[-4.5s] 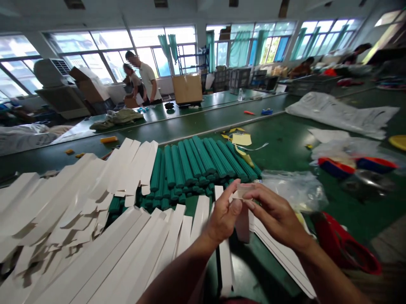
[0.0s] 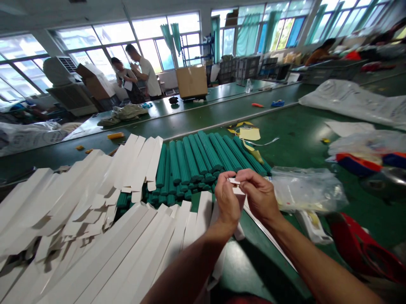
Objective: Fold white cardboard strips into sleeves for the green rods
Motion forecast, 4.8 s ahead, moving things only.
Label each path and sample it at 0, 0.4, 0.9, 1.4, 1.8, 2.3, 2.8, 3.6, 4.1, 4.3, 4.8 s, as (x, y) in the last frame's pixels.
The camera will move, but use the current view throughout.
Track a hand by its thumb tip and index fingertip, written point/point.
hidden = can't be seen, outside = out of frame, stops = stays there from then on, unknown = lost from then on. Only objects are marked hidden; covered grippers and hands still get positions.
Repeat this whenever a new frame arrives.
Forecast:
white cardboard sleeve: (238, 196) (239, 196) (237, 195) (239, 197) (239, 198) (202, 210) (204, 221) stops
white cardboard sleeve: hidden hidden hidden hidden hidden (259, 211) (273, 225) (241, 202) (246, 207) (258, 204) (256, 207)
left hand: (228, 179)/(236, 176) (254, 199)/(226, 175) (250, 201)/(226, 176) (249, 204)/(224, 180) (249, 202)/(225, 182) (210, 180)/(193, 162) unknown
right hand: (240, 183)/(238, 182) (240, 190)/(233, 187) (246, 194)/(244, 192) (240, 194)/(244, 191) (237, 196)/(243, 190) (260, 222)/(267, 214) (280, 224)/(278, 209) (238, 235)/(238, 207) (262, 221)/(251, 197) (278, 211)/(266, 195) (272, 213)/(265, 213)

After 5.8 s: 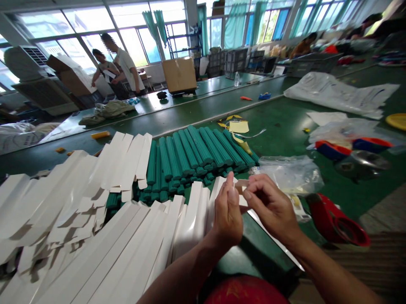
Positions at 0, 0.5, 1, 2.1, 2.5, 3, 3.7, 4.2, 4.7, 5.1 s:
white cardboard sleeve: (242, 194) (236, 193) (231, 202) (238, 204) (218, 191) (192, 210) (182, 203) stops
white cardboard sleeve: hidden hidden hidden hidden hidden (248, 199) (263, 215) (233, 197) (221, 187) (224, 190)
left hand: (232, 190)/(230, 173) (235, 190)/(237, 173) (251, 213)/(225, 179) (255, 212)/(224, 183) (231, 191)/(205, 173) (201, 176)/(185, 161) (231, 194)/(228, 193) (234, 187)/(223, 169) (228, 177)/(217, 173) (235, 184)/(221, 176)
right hand: (247, 192)/(248, 194) (243, 187)/(241, 186) (239, 199)/(234, 197) (244, 206)/(245, 200) (236, 178)/(244, 186) (255, 213)/(260, 202) (269, 209)/(264, 195) (238, 221)/(240, 195) (214, 213)/(222, 192) (219, 219)/(222, 206)

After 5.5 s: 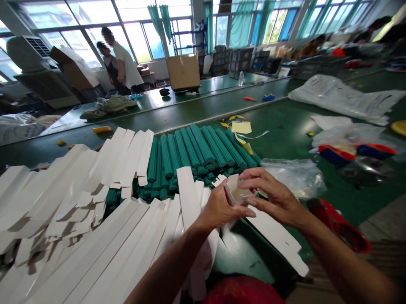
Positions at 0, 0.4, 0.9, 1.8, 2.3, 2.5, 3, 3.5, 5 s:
white cardboard sleeve: (237, 196) (234, 214) (243, 204) (239, 191) (238, 194) (235, 197) (235, 200) (235, 202) (160, 209)
left hand: (259, 214)/(241, 183) (233, 203)/(234, 185) (241, 203)/(245, 191) (231, 180)/(230, 169) (232, 186)/(241, 176) (221, 182)/(227, 177) (251, 206)/(221, 176) (248, 206)/(215, 177) (252, 189)/(228, 171)
right hand: (251, 199)/(244, 187) (248, 200)/(249, 206) (255, 205)/(246, 197) (242, 190)/(241, 191) (244, 188)/(236, 188) (240, 188)/(231, 188) (236, 199)/(233, 193) (232, 195)/(239, 192) (224, 214)/(230, 193)

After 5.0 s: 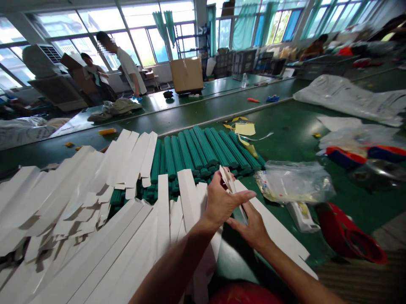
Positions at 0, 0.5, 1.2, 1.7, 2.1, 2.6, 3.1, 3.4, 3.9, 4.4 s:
white cardboard sleeve: (233, 193) (233, 190) (226, 184) (214, 181) (215, 179) (228, 190) (230, 193) (228, 199) (225, 215) (226, 208)
left hand: (257, 192)/(231, 173) (250, 179)/(228, 171) (239, 179)/(222, 161) (234, 195)/(222, 172) (233, 191)/(222, 170) (209, 177)/(193, 162) (205, 188)/(200, 183) (206, 206)/(204, 200) (213, 211)/(211, 218) (215, 205)/(213, 212)
right hand: (228, 217)/(234, 195) (227, 223)/(232, 203) (219, 213)/(231, 194) (219, 214)/(232, 188) (220, 215)/(233, 194) (232, 214)/(247, 192) (247, 205)/(260, 185) (241, 211)/(248, 187) (228, 227)/(233, 199) (231, 215)/(234, 194)

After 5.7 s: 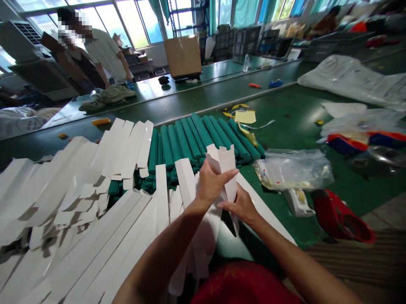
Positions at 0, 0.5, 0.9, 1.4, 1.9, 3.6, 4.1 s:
white cardboard sleeve: (227, 179) (229, 182) (235, 178) (233, 175) (234, 179) (238, 190) (236, 190)
left hand: (236, 168)/(218, 159) (226, 171)/(218, 161) (235, 177)/(233, 168) (229, 175)/(233, 164) (224, 174)/(226, 157) unknown

